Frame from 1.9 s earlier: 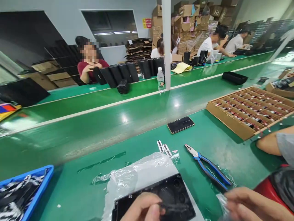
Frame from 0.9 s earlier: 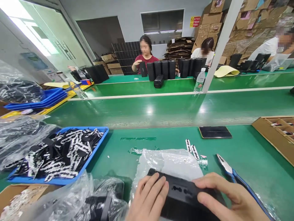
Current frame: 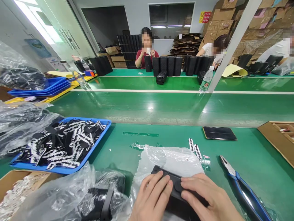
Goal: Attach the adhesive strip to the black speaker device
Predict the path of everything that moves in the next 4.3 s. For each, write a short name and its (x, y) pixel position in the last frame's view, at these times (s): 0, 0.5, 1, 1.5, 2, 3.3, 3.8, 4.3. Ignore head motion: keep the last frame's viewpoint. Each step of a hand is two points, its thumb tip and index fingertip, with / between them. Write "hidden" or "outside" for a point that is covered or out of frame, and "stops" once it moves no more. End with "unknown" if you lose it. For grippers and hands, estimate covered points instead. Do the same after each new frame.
black speaker device: (178, 193) (178, 194) (183, 193) (190, 199) (197, 203) (195, 205) (187, 202) (189, 197)
black adhesive strip: (177, 185) (178, 185) (181, 191) (191, 199) (205, 209) hidden hidden hidden
left hand: (164, 196)/(172, 185) (167, 206)/(175, 193) (171, 206)/(177, 192) unknown
right hand: (186, 193)/(180, 190) (187, 196)/(180, 194) (192, 202)/(184, 196) (215, 196)/(209, 190) (215, 200)/(210, 202) (217, 200)/(210, 199) outside/(198, 213) (239, 190)/(243, 182)

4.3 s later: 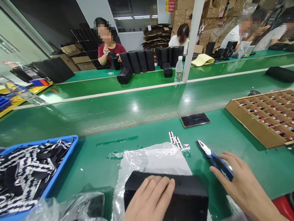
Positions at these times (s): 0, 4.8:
black speaker device: (166, 196) (178, 202)
blue-handled pliers: (216, 160) (223, 171)
left hand: outside/(173, 185) (166, 192)/(177, 182)
right hand: (213, 169)/(216, 160) (222, 182)/(224, 181)

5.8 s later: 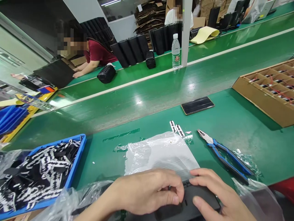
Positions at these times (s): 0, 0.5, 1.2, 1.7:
black speaker device: (179, 201) (186, 204) (184, 204) (183, 204)
left hand: (178, 203)/(181, 210) (181, 205)/(182, 218) (176, 206)/(177, 211) (173, 204)/(182, 211)

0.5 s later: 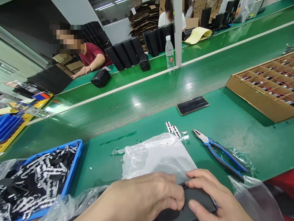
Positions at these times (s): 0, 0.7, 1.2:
left hand: (176, 207)/(177, 219) (172, 208)/(172, 213) (169, 206)/(177, 213)

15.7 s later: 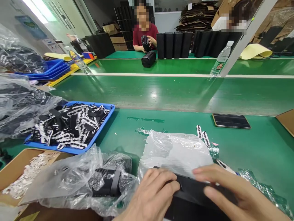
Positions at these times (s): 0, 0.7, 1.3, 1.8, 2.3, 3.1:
black speaker device: (193, 198) (184, 197) (183, 200) (182, 201) (183, 195) (180, 196)
left hand: (167, 189)/(180, 189) (164, 192)/(177, 195) (165, 194)/(178, 194) (169, 196)/(179, 197) (169, 189)/(179, 190) (169, 185)/(179, 186)
right hand: (196, 191)/(188, 183) (181, 183)/(183, 192) (184, 185)/(186, 193) (185, 186)/(184, 193) (186, 186)/(182, 187) (185, 194)/(176, 186)

